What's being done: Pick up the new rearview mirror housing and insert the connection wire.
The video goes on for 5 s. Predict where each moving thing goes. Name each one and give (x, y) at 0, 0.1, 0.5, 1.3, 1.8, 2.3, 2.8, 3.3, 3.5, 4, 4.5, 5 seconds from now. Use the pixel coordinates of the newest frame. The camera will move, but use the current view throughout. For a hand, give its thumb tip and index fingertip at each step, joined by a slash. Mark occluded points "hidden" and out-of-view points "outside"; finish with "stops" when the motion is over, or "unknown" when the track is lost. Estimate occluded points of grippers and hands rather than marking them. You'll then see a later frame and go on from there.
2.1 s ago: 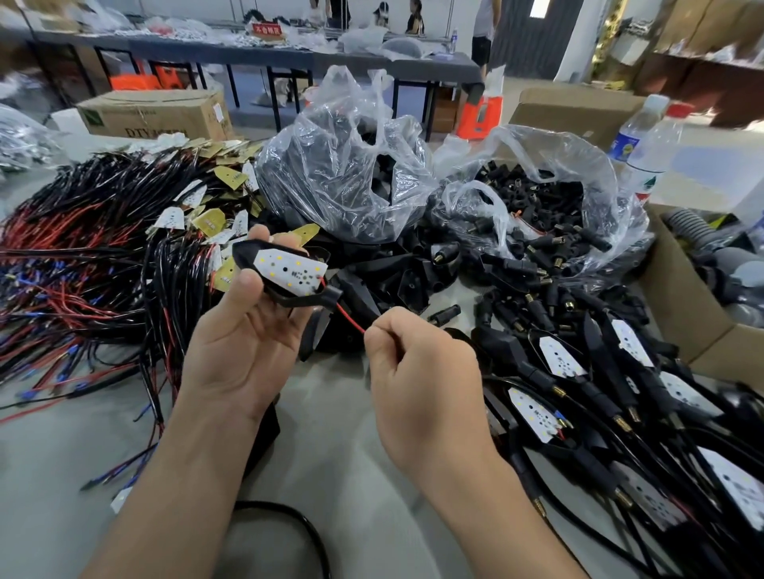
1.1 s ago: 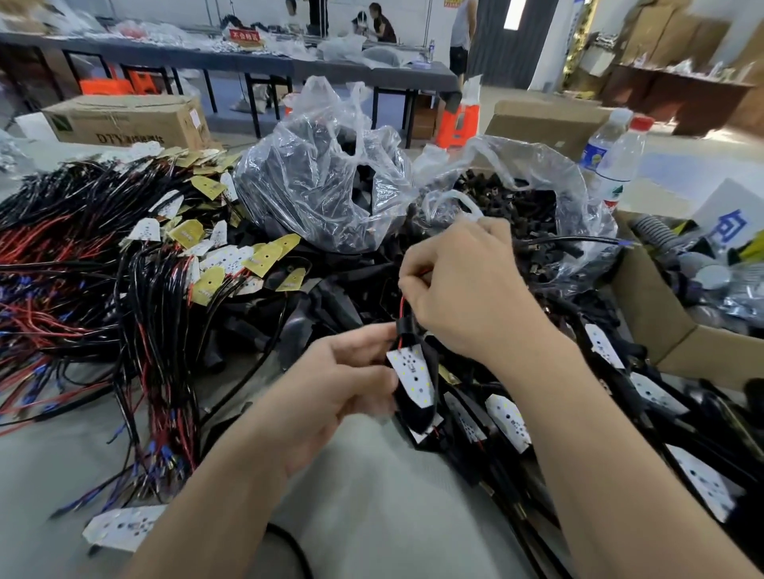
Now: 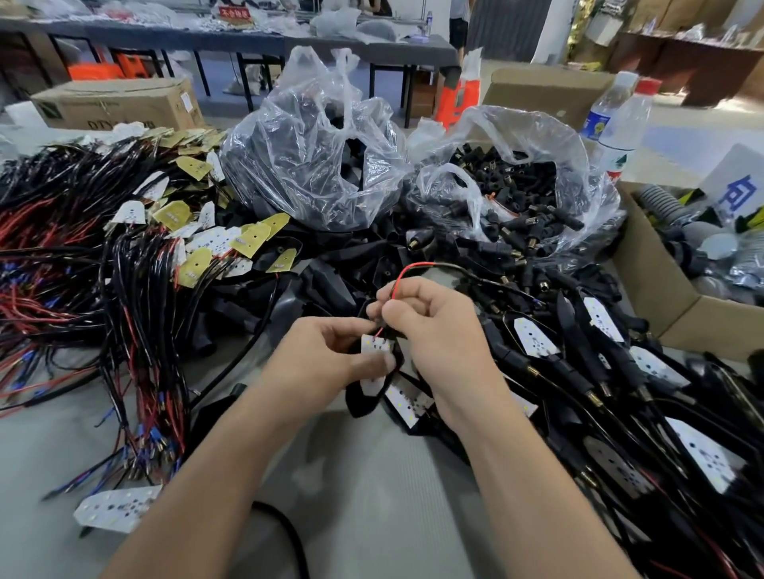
black mirror housing with wired LED board: (374, 370) (380, 369) (399, 383) (374, 506) (372, 505) (377, 546) (357, 415) (345, 358) (360, 333) (380, 329) (387, 316) (350, 376)
left hand: (399, 363)/(394, 336) (389, 353)/(401, 335) (392, 364)/(411, 362) (365, 318)/(380, 323) (373, 345)/(384, 350) (408, 445)/(405, 461) (354, 321)/(374, 335) (316, 286)/(343, 288) (321, 271)/(340, 292) (354, 318)/(368, 324) (371, 313)/(345, 305) (292, 277)/(324, 267)
right hand: (386, 312)/(375, 307) (393, 312)/(381, 303) (397, 312)/(377, 308) (398, 289)/(388, 277) (499, 259)/(464, 264) (549, 261)/(523, 263) (399, 301)/(388, 307) (322, 394)/(350, 272) (333, 372)/(360, 276) (379, 315)/(360, 291) (375, 339)/(365, 282) (343, 388)/(338, 372)

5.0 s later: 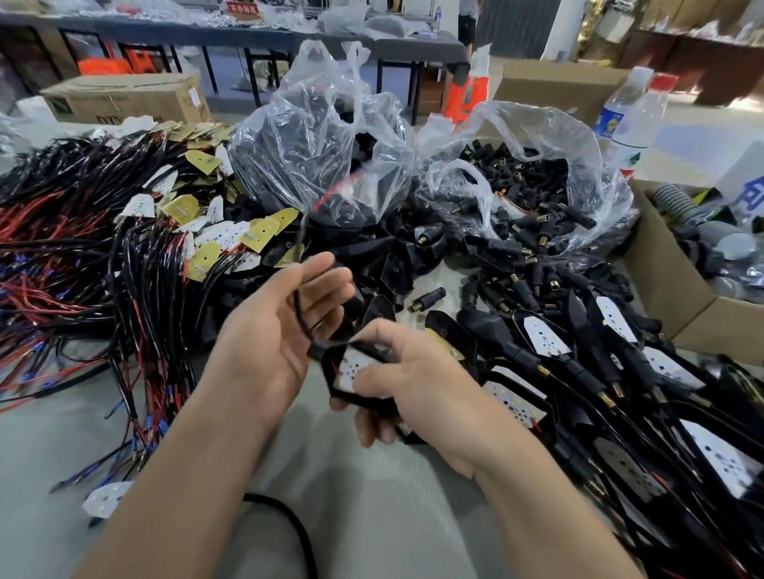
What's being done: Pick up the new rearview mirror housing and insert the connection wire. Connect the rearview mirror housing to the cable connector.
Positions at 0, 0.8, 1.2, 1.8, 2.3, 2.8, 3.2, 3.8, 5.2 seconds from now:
black mirror housing with wired LED board: (359, 372) (348, 504) (348, 514) (351, 466) (334, 464) (324, 466) (312, 472) (316, 468) (347, 453)
black cylindrical cable connector: (427, 300) hidden hidden hidden hidden (419, 265) (425, 277) (421, 281) (393, 307)
left hand: (301, 272)/(334, 263) (385, 332)/(387, 365) (400, 316)/(424, 350) (363, 306)/(366, 292) (345, 306)/(348, 294) (337, 300)/(340, 301) (347, 311)/(356, 305) (366, 322)/(373, 300) (381, 340)/(384, 333)
right hand: (353, 384)/(348, 368) (400, 274)/(384, 261) (430, 277)/(417, 268) (405, 295)/(387, 300) (423, 309)/(411, 308) (438, 261)/(425, 251) (430, 286)/(433, 262) (426, 290)/(425, 267) (412, 290)/(401, 292)

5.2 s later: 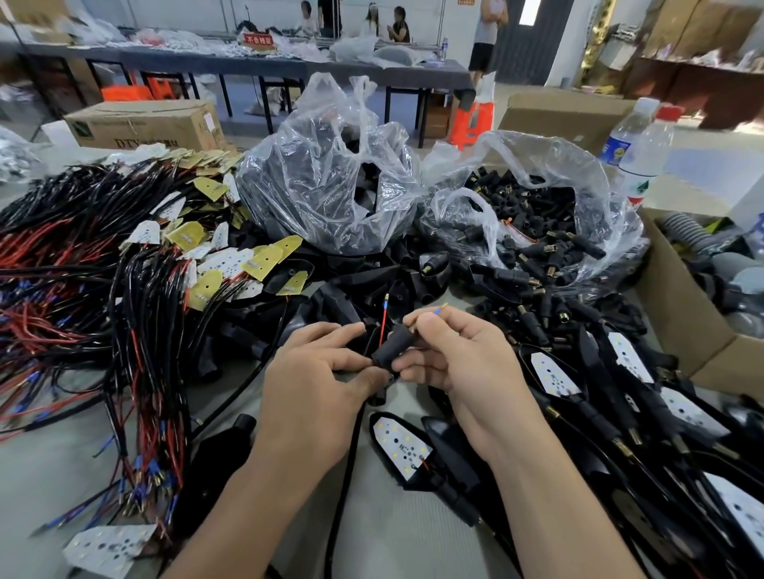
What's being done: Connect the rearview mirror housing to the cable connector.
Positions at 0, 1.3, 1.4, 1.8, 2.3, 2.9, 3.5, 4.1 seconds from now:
black mirror housing with wired LED board: (343, 501) (407, 517) (407, 516) (403, 524) (403, 531) outside outside outside
black cylindrical cable connector: (394, 345) (431, 329) (430, 329) (418, 336) (403, 339) (418, 341) (423, 330) (415, 336)
left hand: (382, 375)/(385, 370) (385, 360)/(400, 354) (384, 359)/(402, 354) (372, 352)/(390, 359) (356, 350)/(368, 377) (380, 363)/(392, 383) (372, 342)/(383, 339) (380, 354)/(388, 345)
right hand: (415, 324)/(402, 327) (459, 309)/(445, 310) (458, 308)/(444, 309) (445, 314)/(428, 315) (435, 319)/(418, 322) (444, 324)/(430, 327) (452, 317)/(440, 318) (442, 318)/(431, 320)

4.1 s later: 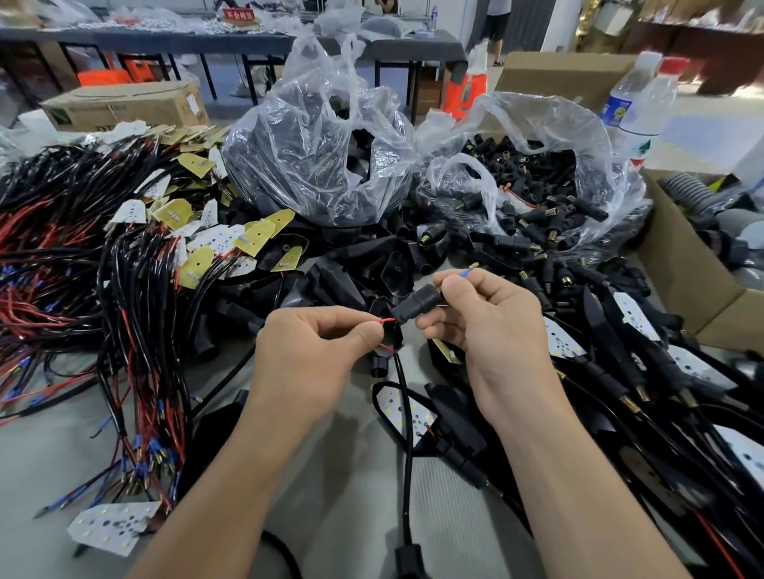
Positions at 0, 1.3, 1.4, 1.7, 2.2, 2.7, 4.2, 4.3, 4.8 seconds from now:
black mirror housing with wired LED board: (409, 563) (372, 501) (372, 503) (356, 509) (361, 570) (323, 422) (365, 336) (366, 338) (364, 344)
black cylindrical cable connector: (417, 303) (419, 331) (424, 329) (422, 334) (439, 362) (380, 313) (424, 315) (422, 320) (419, 329)
left hand: (381, 323)/(389, 312) (428, 344)/(420, 358) (434, 339)/(427, 358) (409, 330)/(426, 378) (444, 379)/(424, 400) (365, 320)/(380, 355) (385, 331)/(393, 326) (384, 336)/(390, 328) (380, 342)/(392, 340)
right hand: (444, 284)/(433, 286) (458, 270)/(447, 272) (463, 263)/(452, 268) (450, 268)/(440, 288) (514, 263)/(507, 271) (561, 240)/(544, 242) (429, 283)/(435, 311) (427, 291)/(437, 321) (427, 321)/(430, 320)

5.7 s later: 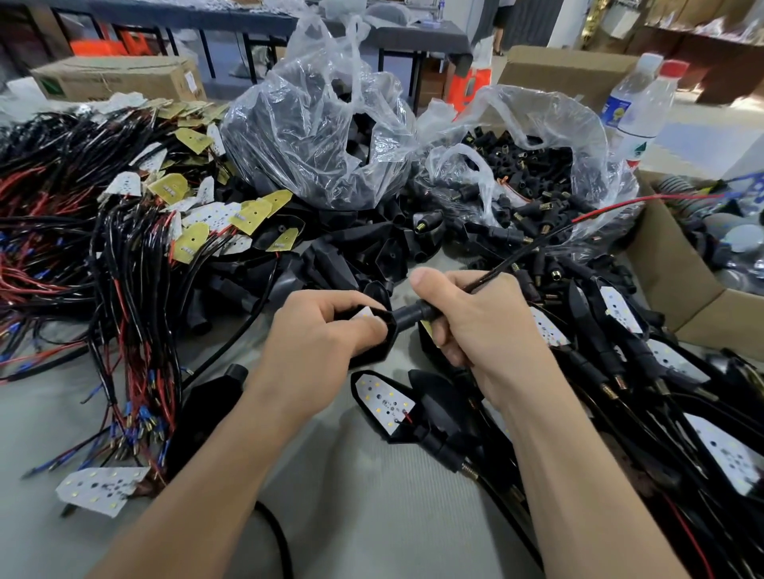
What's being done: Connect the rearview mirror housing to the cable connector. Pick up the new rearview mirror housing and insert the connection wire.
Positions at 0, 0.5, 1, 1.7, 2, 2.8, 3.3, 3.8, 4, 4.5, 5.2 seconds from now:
black mirror housing with wired LED board: (365, 331) (373, 309) (383, 302) (477, 312) (479, 341) stops
black cylindrical cable connector: (418, 312) (439, 294) (444, 286) (552, 334) (543, 347) (523, 379) (523, 379) (523, 379) (523, 379) hidden hidden
black mirror housing shell: hidden hidden hidden hidden (379, 309) (312, 303) (231, 245) (143, 252) (195, 250) (319, 277) (364, 328)
LED board with black connection wire: (284, 240) (284, 240) (284, 240) (284, 240) (284, 240) (284, 240) (284, 240) (267, 259) (297, 198) (445, 194) (625, 254)
left hand: (380, 326)/(394, 324) (361, 304)/(390, 291) (367, 301)/(384, 284) (398, 309)/(398, 341) (389, 324)/(377, 355) (329, 290)/(338, 303) (207, 222)/(239, 227) (111, 231)/(164, 223) (168, 227)/(212, 228) (307, 274)/(340, 257) (372, 348)/(396, 310)
right hand: (416, 268)/(434, 317) (437, 253)/(440, 300) (451, 244)/(433, 297) (526, 332)/(531, 333) (531, 337)/(522, 329) (369, 305)/(379, 307) (306, 295)/(308, 316) (237, 299)/(257, 312) (289, 235)/(300, 264) (426, 213)/(430, 246) (480, 261)/(489, 258)

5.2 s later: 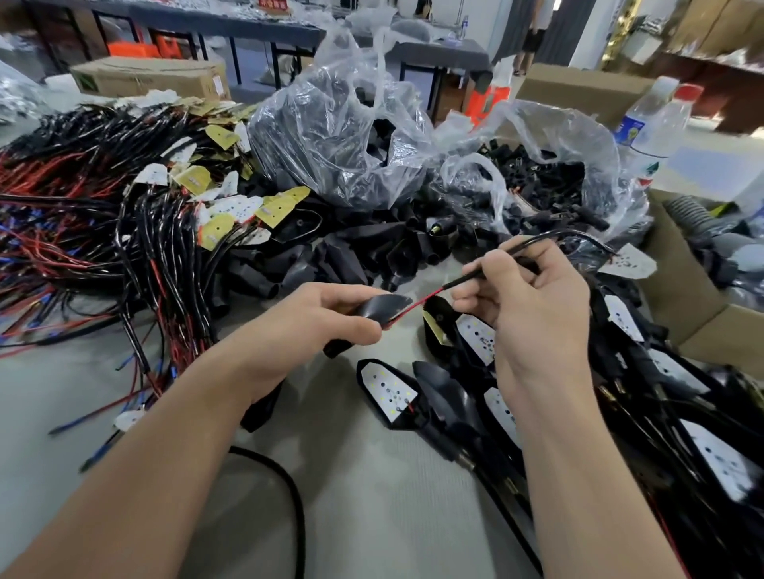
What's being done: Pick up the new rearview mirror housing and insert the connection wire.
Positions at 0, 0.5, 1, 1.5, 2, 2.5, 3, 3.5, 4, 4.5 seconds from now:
black mirror housing shell: (372, 316) (392, 302) (349, 256) (286, 230) (303, 230) (322, 243) (318, 238) (282, 226) (254, 232) (353, 304)
LED board with black connection wire: (628, 263) (606, 294) (435, 140) (230, 213) (257, 212) (295, 215) (318, 201) (283, 220) (258, 234) (351, 303)
left hand: (378, 335)/(404, 302) (393, 287)/(409, 299) (331, 239)/(373, 239) (254, 216)/(287, 210) (283, 230)/(292, 201) (342, 257)/(334, 214) (327, 243)/(331, 217) (284, 229)/(283, 190) (259, 244)/(259, 195) (342, 286)/(365, 281)
right hand: (487, 260)/(495, 256) (396, 293)/(409, 310) (374, 301)/(352, 251) (471, 303)/(425, 278) (488, 308)/(465, 293) (382, 305)/(396, 292) (398, 286)/(394, 303) (387, 296)/(382, 307) (408, 292)/(381, 284) (479, 271)/(464, 248)

